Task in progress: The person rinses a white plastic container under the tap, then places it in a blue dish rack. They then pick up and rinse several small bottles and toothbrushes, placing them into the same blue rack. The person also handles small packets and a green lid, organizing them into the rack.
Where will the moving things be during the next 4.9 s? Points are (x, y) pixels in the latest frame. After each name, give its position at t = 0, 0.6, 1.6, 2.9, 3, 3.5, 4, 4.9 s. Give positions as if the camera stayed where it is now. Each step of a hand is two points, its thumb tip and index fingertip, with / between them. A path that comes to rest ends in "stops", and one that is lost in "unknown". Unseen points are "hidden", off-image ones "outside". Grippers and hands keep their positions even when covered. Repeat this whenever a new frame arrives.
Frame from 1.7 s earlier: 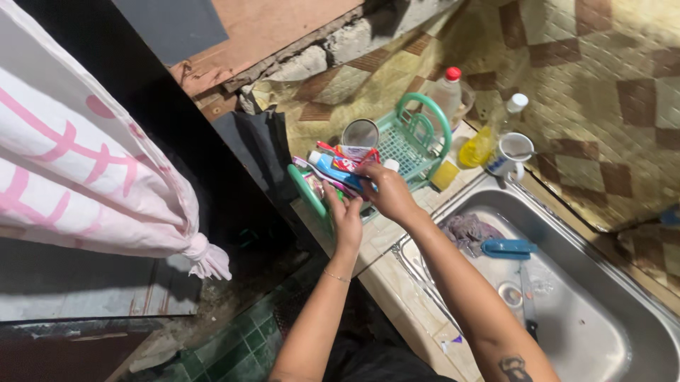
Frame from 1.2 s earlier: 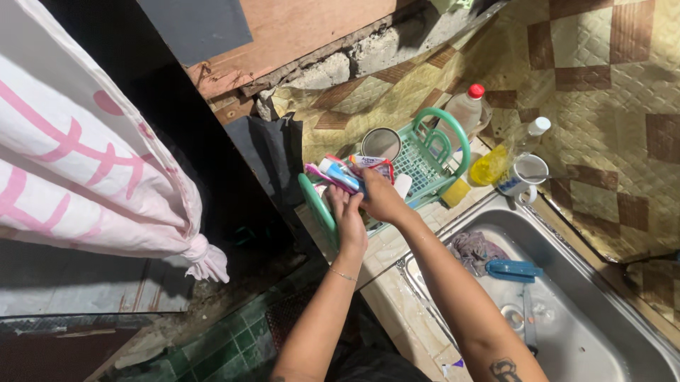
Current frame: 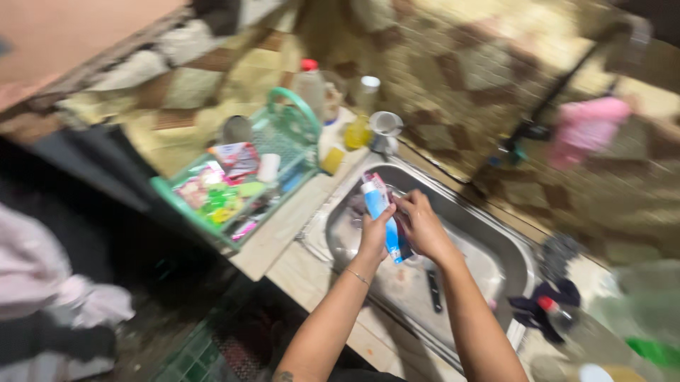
blue toothpaste tube with white cap: (382, 221) (467, 220) (460, 220) (469, 221) (471, 222) (471, 219) (493, 205) (511, 191)
bunch of toothbrushes with red toothpaste sachet: (387, 202) (485, 217) (480, 208) (491, 214) (494, 211) (495, 208) (508, 225) (515, 210)
left hand: (393, 205)/(394, 199) (486, 209)/(482, 202) (475, 213)/(469, 204) (480, 235)/(474, 221) (484, 236)/(479, 220) (485, 223)/(486, 227) (506, 207)/(505, 205) (527, 181)/(526, 180)
right hand: (398, 218)/(395, 201) (560, 136)/(564, 125) (481, 198)/(482, 184) (487, 193)/(479, 198) (481, 196)/(479, 204) (491, 189)/(483, 194) (527, 195)/(519, 197) (534, 178)/(541, 173)

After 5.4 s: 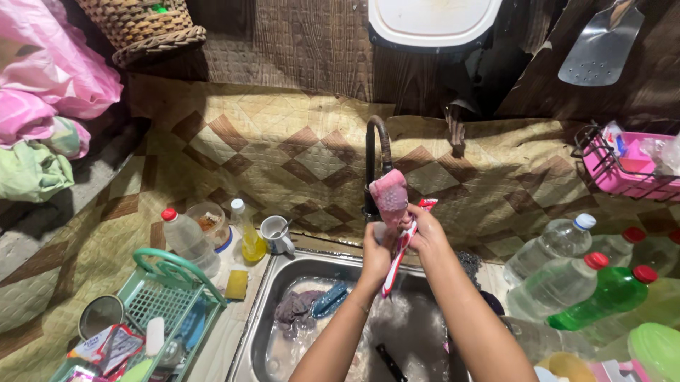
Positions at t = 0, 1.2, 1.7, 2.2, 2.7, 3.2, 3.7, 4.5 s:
blue toothpaste tube with white cap: hidden (386, 248) (390, 259) (397, 269) (390, 260) (383, 246) (381, 251) (378, 258)
bunch of toothbrushes with red toothpaste sachet: (404, 244) (389, 337) (385, 325) (424, 238) (414, 240) (393, 286) (388, 262) (367, 300)
left hand: (393, 227)/(391, 228) (400, 242)/(395, 237) (401, 231)/(395, 227) (400, 236)/(392, 226) (401, 238)/(393, 215) (388, 235)/(395, 218) (400, 219)/(406, 203) (401, 234)/(397, 224)
right hand: (404, 203)/(407, 211) (387, 272)/(376, 280) (399, 281)/(395, 284) (410, 202)/(414, 187) (404, 230)/(410, 221) (404, 257)/(400, 260) (395, 235)/(386, 238) (379, 241)/(373, 245)

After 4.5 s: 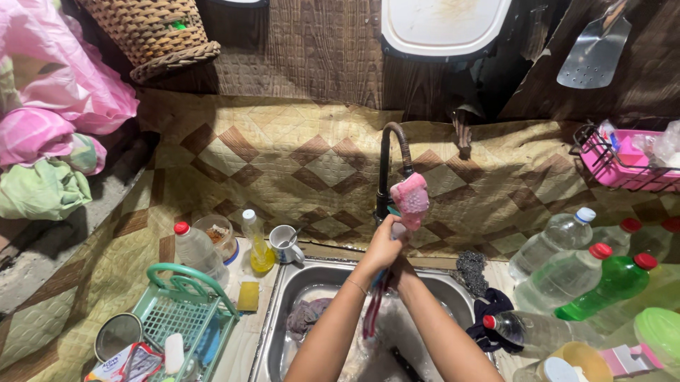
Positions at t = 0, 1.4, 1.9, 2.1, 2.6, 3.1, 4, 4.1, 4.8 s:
blue toothpaste tube with white cap: (387, 260) (382, 267) (374, 265) (390, 247) (455, 286) (589, 347) outside outside hidden
bunch of toothbrushes with red toothpaste sachet: (376, 302) (406, 241) (398, 244) (413, 267) (485, 332) outside outside outside outside
left hand: (408, 235)/(404, 225) (406, 230)/(408, 225) (401, 239)/(400, 238) (403, 250)/(402, 244) (463, 291)/(461, 277) (605, 362)/(608, 343) outside outside outside
right hand: (384, 243)/(378, 247) (401, 187)/(400, 190) (395, 203)/(398, 207) (410, 236)/(408, 240) (485, 308)/(483, 307) outside outside outside outside

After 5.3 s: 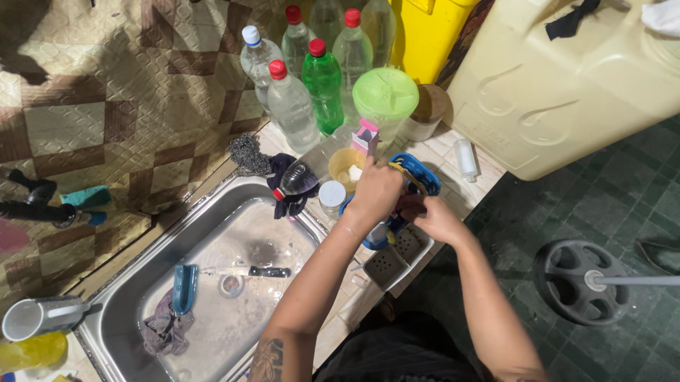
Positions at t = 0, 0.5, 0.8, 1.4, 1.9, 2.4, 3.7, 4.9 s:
bunch of toothbrushes with red toothpaste sachet: (406, 210) (399, 198) (402, 219) (402, 214) stops
left hand: (395, 191)/(395, 194) (384, 169)/(394, 158) (393, 193)/(396, 187) (379, 188)/(378, 176) (374, 207)/(372, 188) (342, 228)/(321, 193) outside outside
right hand: (408, 216)/(401, 205) (406, 205)/(409, 202) (406, 214)/(408, 211) (387, 197)/(399, 167) (423, 169)/(414, 161) (331, 205)/(336, 172) outside outside

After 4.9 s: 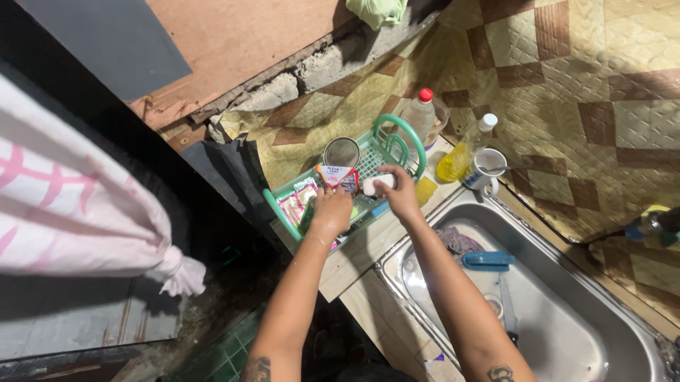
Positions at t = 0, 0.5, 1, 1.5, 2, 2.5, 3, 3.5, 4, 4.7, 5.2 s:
white soap bar: (378, 184) (388, 180) (396, 201) (453, 246) outside outside outside outside hidden hidden hidden
light green soap bar: (352, 213) (358, 189) (402, 213) (459, 263) outside outside outside outside outside hidden hidden
left hand: (341, 216)/(345, 202) (367, 197)/(365, 191) (400, 228)/(392, 217) (448, 252)/(450, 233) outside outside outside outside outside outside outside
right hand: (375, 183)/(378, 171) (397, 179)/(395, 171) (405, 196)/(397, 197) (469, 248)/(457, 238) outside outside outside outside outside outside outside

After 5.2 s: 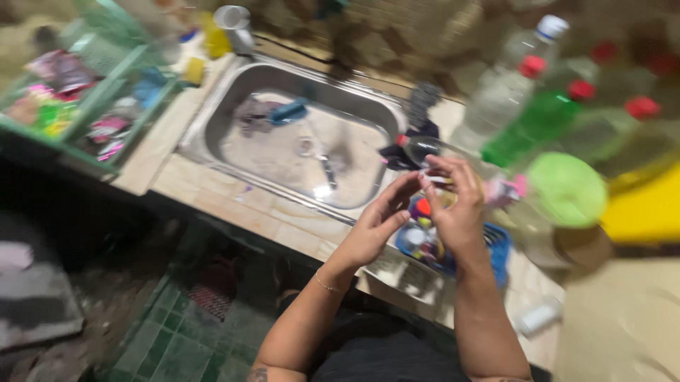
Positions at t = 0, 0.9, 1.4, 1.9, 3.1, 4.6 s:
red and white packet: (62, 72) (62, 72) (72, 103) (102, 111) (345, 181) (503, 248)
left hand: (409, 216)/(415, 173) (125, 149)/(101, 132) (98, 148)/(85, 131) (95, 122)/(73, 109) (327, 168)/(349, 173) (492, 244)/(488, 243)
right hand: (425, 181)/(429, 161) (112, 114)/(104, 101) (78, 98)/(48, 83) (103, 91)/(77, 90) (355, 194)/(344, 181) (504, 247)/(504, 243)

